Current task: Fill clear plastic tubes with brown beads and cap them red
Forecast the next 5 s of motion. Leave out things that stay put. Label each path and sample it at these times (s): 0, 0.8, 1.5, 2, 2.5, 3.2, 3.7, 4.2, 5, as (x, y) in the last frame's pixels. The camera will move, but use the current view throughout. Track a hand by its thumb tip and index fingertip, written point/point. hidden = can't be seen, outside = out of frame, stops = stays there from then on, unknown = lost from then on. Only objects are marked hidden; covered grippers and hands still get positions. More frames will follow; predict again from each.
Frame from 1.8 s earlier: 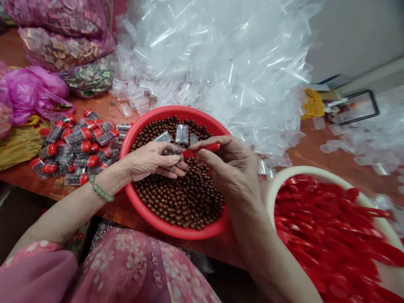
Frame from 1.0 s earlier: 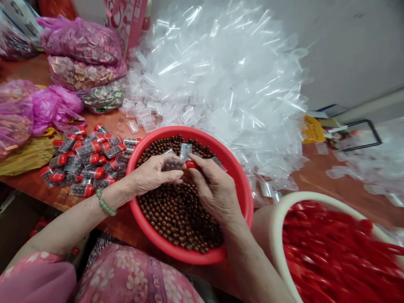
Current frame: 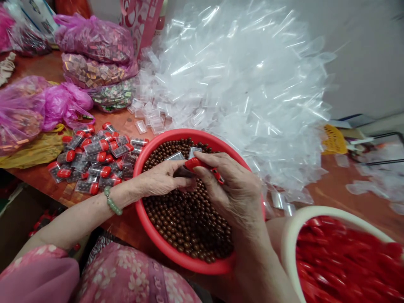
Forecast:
clear plastic tube of brown beads: (183, 172) (182, 173) (179, 173) (179, 172) (171, 168) hidden hidden hidden hidden
red plastic cap: (194, 164) (192, 168) (185, 167) (182, 163) (175, 156) hidden hidden hidden hidden
clear plastic tube: (176, 157) (176, 157) (176, 157) hidden hidden (176, 160) (180, 168) (207, 192) (186, 184)
left hand: (201, 185)/(202, 181) (199, 185)/(190, 185) (201, 187)/(190, 187) (183, 151)/(188, 169) (167, 144)/(178, 164) (130, 148)/(129, 142) (179, 220)/(169, 179) (182, 211)/(167, 176) (183, 201)/(185, 171)
right hand: (196, 168)/(189, 156) (185, 178)/(183, 157) (170, 183)/(177, 155) (165, 179)/(179, 150) (174, 179)/(182, 146) (181, 163)/(172, 156) (178, 173)/(178, 170) (211, 193)/(208, 198) (184, 191)/(180, 187)

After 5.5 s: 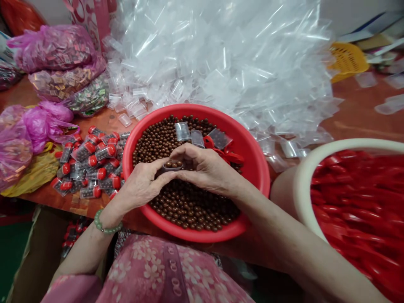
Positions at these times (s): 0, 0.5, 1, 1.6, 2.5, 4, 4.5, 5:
clear plastic tube: (172, 167) (163, 169) (169, 165) (158, 152) (156, 160) (160, 164) (155, 160) (157, 164)
red plastic cap: hidden hidden hidden (232, 152) (177, 163) (177, 164) (179, 158) (159, 152)
left hand: (176, 173)/(181, 160) (174, 172)/(178, 175) (174, 168)/(178, 163) (173, 160)/(172, 151) (174, 160)/(169, 158) (181, 168)/(179, 163) (179, 164)/(172, 161) (182, 172)/(167, 176)
right hand: (171, 173)/(168, 163) (168, 175)/(168, 169) (171, 177)/(182, 165) (244, 158)/(236, 155) (186, 172)/(179, 169) (181, 165)/(181, 161) (180, 164)/(173, 150) (162, 157)/(152, 147)

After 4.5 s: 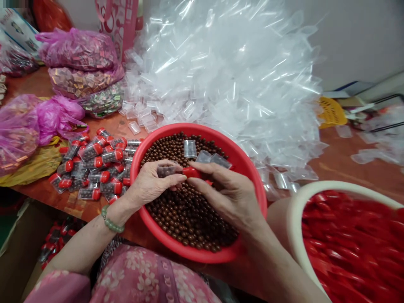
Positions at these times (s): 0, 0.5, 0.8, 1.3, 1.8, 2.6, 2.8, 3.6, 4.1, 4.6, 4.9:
red plastic cap: (191, 173) (175, 164) (175, 167) (169, 166) (167, 170) (108, 143) hidden hidden hidden hidden hidden
left hand: (193, 179)/(183, 174) (194, 186)/(176, 188) (193, 186)/(176, 191) (191, 180)/(177, 189) (190, 190)/(176, 191) (121, 147)/(114, 135) (125, 153)/(122, 138) (171, 189)/(185, 179) (184, 163)/(185, 165) (192, 148)/(188, 151) (183, 151)/(180, 153)
right hand: (191, 178)/(187, 164) (176, 169)/(169, 157) (177, 172)/(169, 162) (156, 197)/(162, 158) (160, 191)/(155, 163) (219, 214)/(218, 218) (211, 235)/(217, 251) (204, 196)/(201, 203) (206, 160)/(197, 148) (206, 164)/(204, 155) (192, 173)/(191, 166)

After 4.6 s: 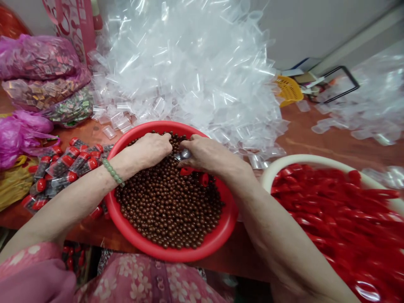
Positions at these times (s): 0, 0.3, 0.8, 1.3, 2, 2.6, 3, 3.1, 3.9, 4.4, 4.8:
clear plastic tube: (183, 155) (177, 161) (162, 174) (163, 173) (144, 170) (149, 175) (146, 173) (148, 170) (148, 172) (146, 177) (148, 183)
red plastic cap: (187, 171) hidden hidden hidden hidden hidden hidden hidden (183, 181) (173, 189) (158, 197)
left hand: (164, 150)/(162, 152) (156, 154)/(155, 155) (157, 155)/(161, 154) (162, 178)/(161, 171) (155, 180)/(152, 172) (156, 185)/(158, 176) (154, 181)/(157, 172) (154, 179)/(156, 173) (157, 185)/(159, 177) (161, 187)/(156, 179) (165, 194)/(158, 186)
right hand: (180, 162)/(178, 153) (169, 173)/(168, 166) (167, 181)/(161, 172) (169, 169)/(161, 177) (160, 170)/(159, 172) (152, 169)/(150, 167) (152, 171)/(144, 165) (156, 166)/(148, 160) (187, 183)/(177, 182) (169, 180)/(166, 176) (157, 188)/(159, 187)

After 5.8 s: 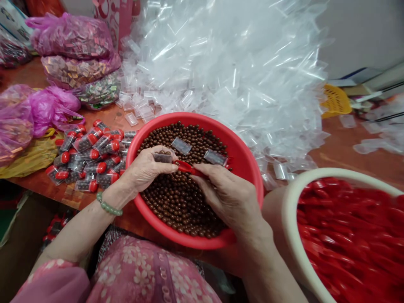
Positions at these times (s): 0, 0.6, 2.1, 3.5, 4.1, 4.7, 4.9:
clear plastic tube: (163, 157) (170, 160) (176, 168) (175, 168) (142, 147) (102, 130) (106, 128)
red plastic cap: (187, 167) (189, 168) (184, 157) (180, 162) (146, 138) (133, 126) (129, 123)
left hand: (181, 171)/(176, 161) (191, 174)/(180, 166) (195, 178)/(176, 184) (188, 178)/(180, 183) (144, 136)/(145, 136) (112, 130)/(109, 123) (135, 133)/(134, 122)
right hand: (196, 177)/(190, 169) (187, 174)/(184, 163) (183, 160)/(180, 155) (163, 182)/(166, 156) (178, 173)/(177, 151) (180, 151)/(181, 142) (178, 151)/(175, 140)

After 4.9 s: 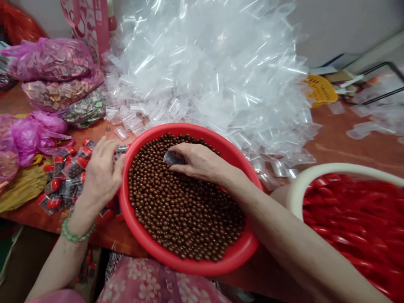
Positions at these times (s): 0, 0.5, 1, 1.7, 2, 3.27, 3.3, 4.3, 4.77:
clear plastic tube: (97, 148) (107, 141) stops
red plastic cap: (118, 143) (111, 136) stops
clear plastic tube: (174, 158) (177, 173) (172, 188) (163, 173) (160, 173) (156, 171) stops
red plastic cap: hidden hidden (224, 178) (224, 178) hidden (203, 172) (200, 174) (197, 183) (208, 161)
left hand: (123, 157)/(122, 145) (165, 190)/(162, 172) (171, 194)/(170, 180) (174, 178)/(176, 173) (174, 180)/(175, 174) (171, 183)/(171, 170) (171, 183)/(172, 170) (156, 195)/(168, 165) (158, 196)/(169, 164)
right hand: (171, 166)/(167, 154) (170, 174)/(180, 176) (170, 183)/(176, 185) (168, 181)/(171, 183) (186, 175)/(181, 172) (205, 180)/(203, 174) (202, 179)/(200, 174) (202, 185)/(200, 187) (203, 170)/(200, 165)

